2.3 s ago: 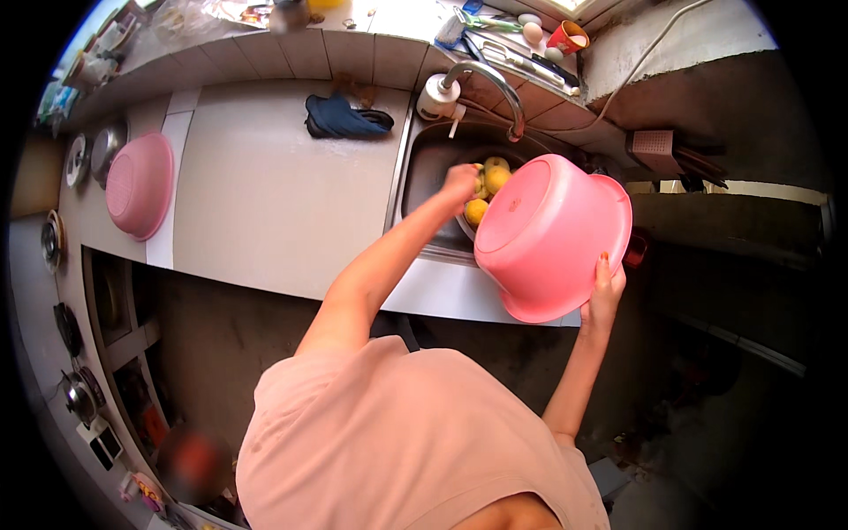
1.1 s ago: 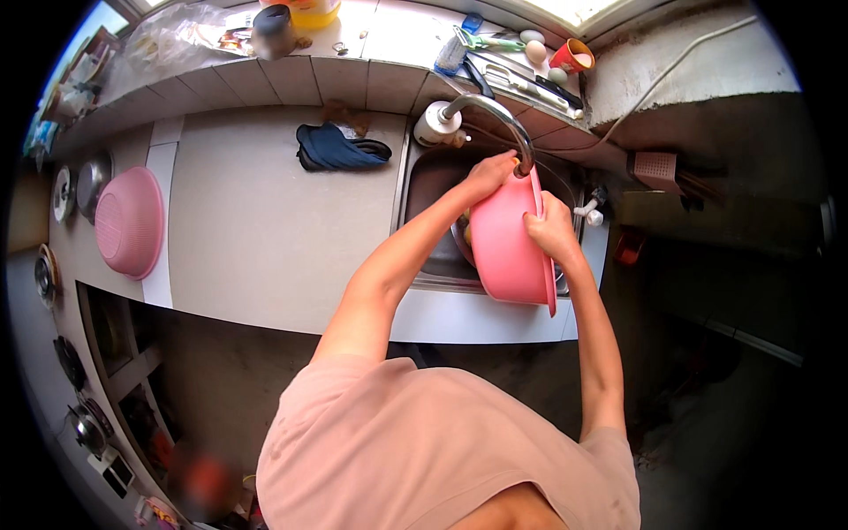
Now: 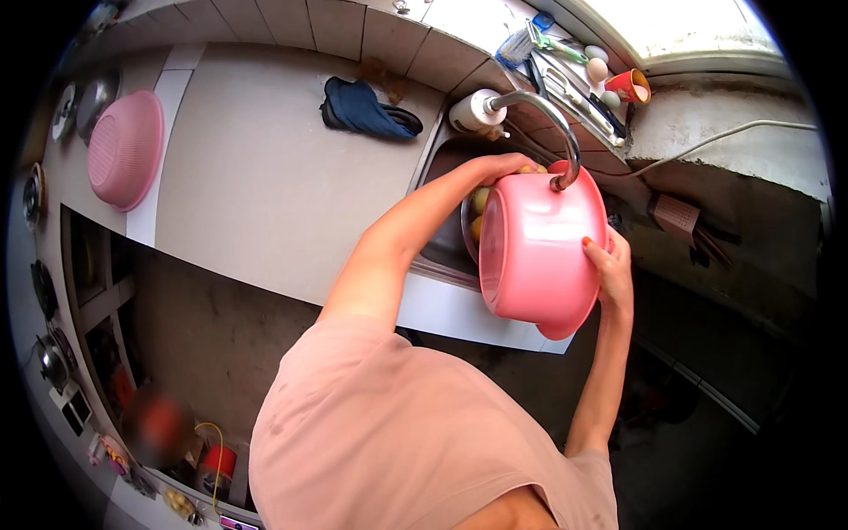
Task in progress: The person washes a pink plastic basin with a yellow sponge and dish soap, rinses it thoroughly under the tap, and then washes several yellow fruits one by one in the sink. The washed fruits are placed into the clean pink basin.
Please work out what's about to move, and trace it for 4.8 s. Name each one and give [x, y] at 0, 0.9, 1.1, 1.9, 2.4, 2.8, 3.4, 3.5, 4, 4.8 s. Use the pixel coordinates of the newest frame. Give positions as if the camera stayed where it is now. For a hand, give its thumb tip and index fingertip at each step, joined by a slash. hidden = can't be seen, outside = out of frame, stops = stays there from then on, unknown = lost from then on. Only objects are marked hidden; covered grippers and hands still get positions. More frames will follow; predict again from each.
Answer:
pink plastic basin: [543, 249] [553, 246] [546, 262] [537, 233] [490, 232] [506, 229] [537, 238] [534, 238] [487, 241] [471, 216]
yellow and green sponge: [530, 170] [443, 195] [411, 161] [431, 202] hidden hidden hidden hidden hidden hidden
left hand: [532, 169]/[538, 179] [446, 196]/[448, 193] [406, 176]/[409, 149] [466, 177]/[456, 193] [441, 186]/[446, 180] [476, 219]/[503, 196] [475, 277]/[485, 259] [465, 222]/[483, 211] [464, 175]/[466, 156] [429, 158]/[425, 150]
right hand: [584, 238]/[578, 221] [572, 282]/[577, 276] [547, 304]/[547, 296] [529, 307]/[527, 299] [554, 262]/[568, 253] [564, 257]/[562, 244] [584, 257]/[584, 244] [581, 252]/[581, 237] [551, 244]/[545, 228] [536, 221]/[527, 207]

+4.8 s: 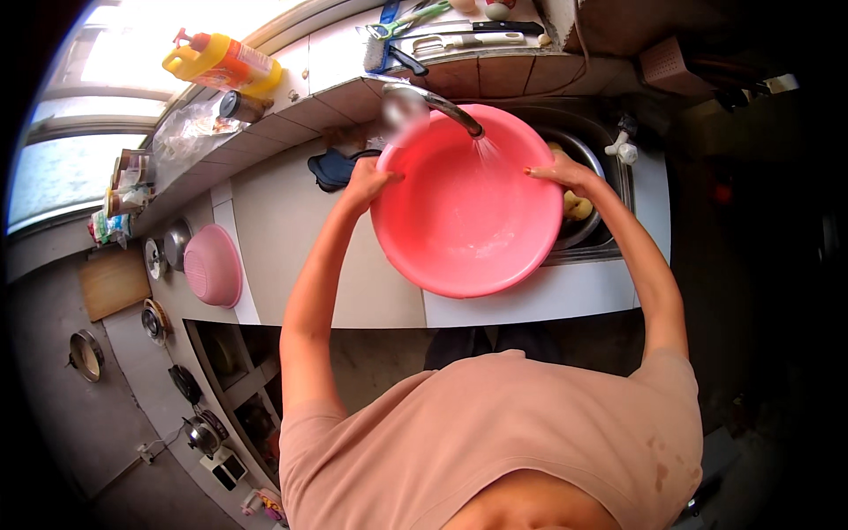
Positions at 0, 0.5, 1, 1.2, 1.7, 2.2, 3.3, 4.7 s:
pink plastic basin: [466, 201] [524, 215] [529, 203] [516, 180] [516, 178] [512, 203] [463, 201] [509, 200]
left hand: [401, 175]/[399, 170] [431, 137]/[430, 115] [449, 142]/[449, 119] [478, 185]/[486, 152] [558, 239]/[563, 223] [499, 129]/[513, 100] [389, 192]/[393, 183] [426, 141]/[419, 123]
right hand: [528, 172]/[524, 163] [589, 222]/[586, 214] [591, 233]/[589, 225] [576, 218]/[574, 214] [575, 208]/[573, 211] [575, 207]/[573, 208] [526, 166]/[530, 155] [563, 241]/[564, 231]

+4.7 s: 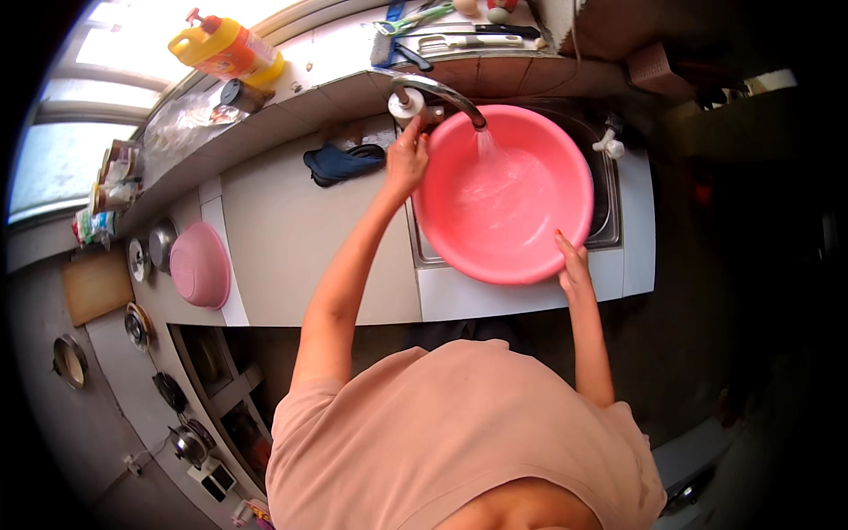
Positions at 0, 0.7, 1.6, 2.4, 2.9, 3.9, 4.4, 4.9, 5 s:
pink plastic basin: [502, 195] [514, 182] [469, 210] [435, 216] [511, 213] [560, 191] [532, 180] [522, 163] [514, 165]
curved chrome faucet with white base and lever: [443, 90] [447, 88] [447, 88] [447, 88] [441, 90] [423, 78] stops
left hand: [425, 136]/[418, 119] [431, 146]/[426, 139] [401, 227]/[403, 218] [367, 199]/[372, 192] [438, 123]/[441, 106] [486, 198]/[493, 193] [493, 198]/[499, 188] [485, 190]/[483, 188] [473, 184]/[477, 183]
right hand: [555, 233]/[556, 224] [558, 233]/[559, 224] [524, 170]/[538, 145] [491, 166]/[492, 158] [573, 240]/[570, 232] [605, 234]/[612, 224] [551, 209]/[565, 169] [557, 189]/[558, 147] [563, 187]/[563, 145]

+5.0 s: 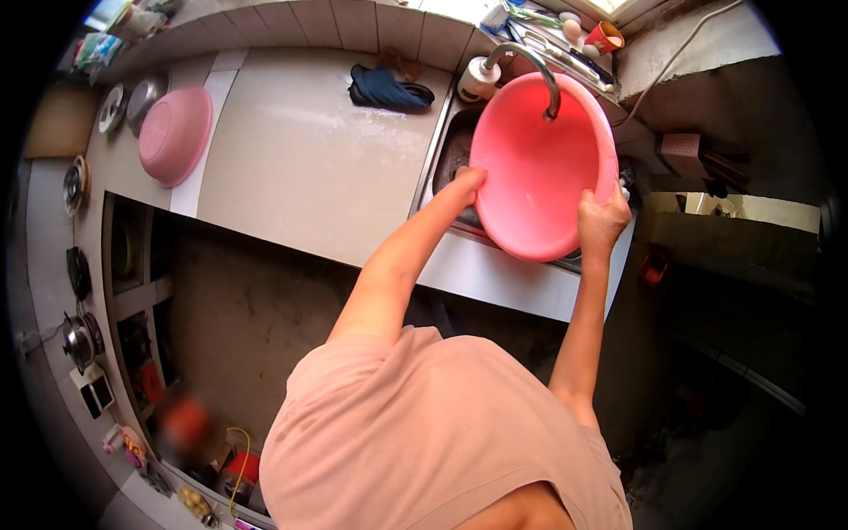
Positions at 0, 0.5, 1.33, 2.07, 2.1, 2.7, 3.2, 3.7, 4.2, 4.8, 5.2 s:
pink plastic basin: [545, 167] [568, 171] [515, 178] [527, 200] [521, 201] [486, 172] [539, 181] [551, 200] [573, 208] [573, 218] [584, 224]
curved chrome faucet with white base and lever: [527, 54] [516, 50] [519, 80] [519, 80] [519, 80] [519, 80] [524, 78] [533, 78] [539, 69] stops
left hand: [489, 171]/[489, 173] [490, 124]/[490, 130] [561, 193]/[556, 164] [468, 170]/[466, 162] [460, 172]/[459, 167] [418, 153]/[421, 150] [492, 102]/[490, 98] [473, 115]/[498, 104] [497, 181]/[481, 157] [499, 206]/[486, 176] [497, 231]/[474, 198]
right hand: [594, 196]/[608, 165] [610, 207]/[624, 179] [575, 212]/[580, 202] [589, 225]/[593, 218] [584, 221]/[590, 215] [544, 154]/[563, 142] [581, 228]/[579, 221] [585, 251]/[583, 247] [613, 255]/[618, 249] [604, 275]/[626, 258] [626, 281]/[643, 264]

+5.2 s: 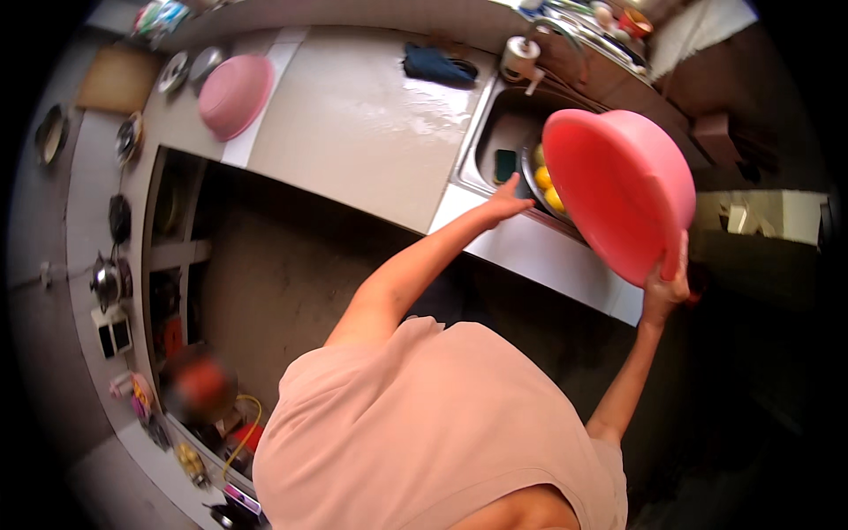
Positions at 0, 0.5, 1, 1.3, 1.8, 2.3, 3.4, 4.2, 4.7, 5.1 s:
pink plastic basin: [617, 192] [542, 172] [290, 161] [329, 138] [379, 113] [373, 108] stops
large golden yellow fruit: hidden hidden [570, 151] [570, 151] [571, 154] [583, 165] [614, 214] [620, 226] [619, 234] [625, 231]
left hand: [533, 202]/[513, 172] [473, 191]/[459, 181] [292, 239]/[288, 233] [318, 214]/[314, 210] [348, 174]/[351, 178] [547, 181]/[538, 157] [599, 142]/[598, 136] unknown
right hand: [661, 249]/[678, 231] [609, 218]/[618, 205] [382, 213]/[376, 189] [466, 132]/[471, 110] [555, 172]/[574, 144] [595, 158]/[579, 156] [629, 209]/[616, 202] [639, 225]/[618, 214] stops

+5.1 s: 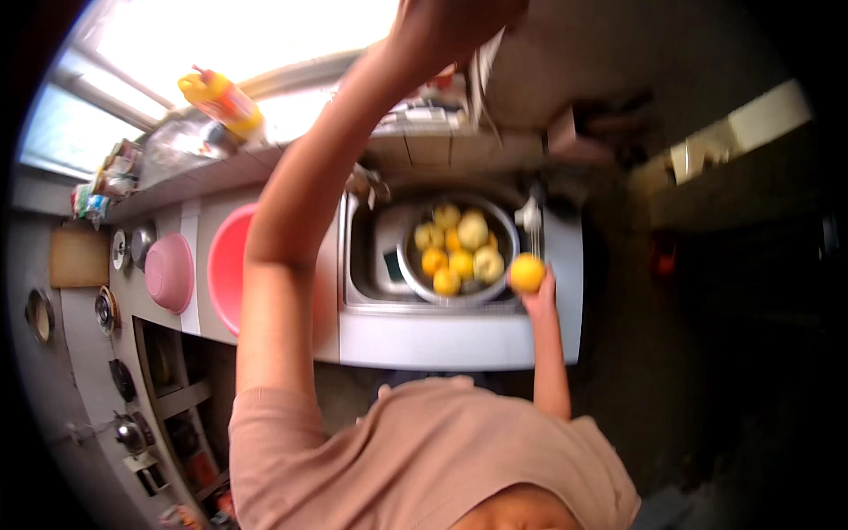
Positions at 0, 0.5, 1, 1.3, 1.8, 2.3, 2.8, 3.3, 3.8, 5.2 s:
curved chrome faucet with white base and lever: [367, 178] [367, 178] [344, 175] stops
large golden yellow fruit: [527, 273] [515, 270] [440, 234] [403, 225] [397, 221] [399, 235] [434, 226] [450, 234] [423, 263] [406, 267]
pale yellow fruit: [473, 231] [465, 223] [436, 241] stops
left hand: outside [478, 247]/[478, 221] [366, 202]/[371, 208] [364, 189]/[372, 187] [395, 200]/[404, 201] [394, 220]/[403, 218] [434, 218]/[435, 213] [456, 233]/[446, 212] [421, 253]/[418, 243] [403, 259]/[401, 247]
right hand: [543, 261]/[519, 259] [538, 258]/[521, 256] [457, 212]/[440, 222] [417, 208]/[410, 211] [414, 200]/[405, 202] [408, 222]/[406, 220] [449, 215]/[433, 220] [471, 217]/[449, 220] [433, 247]/[424, 251] [409, 281]/[414, 247]

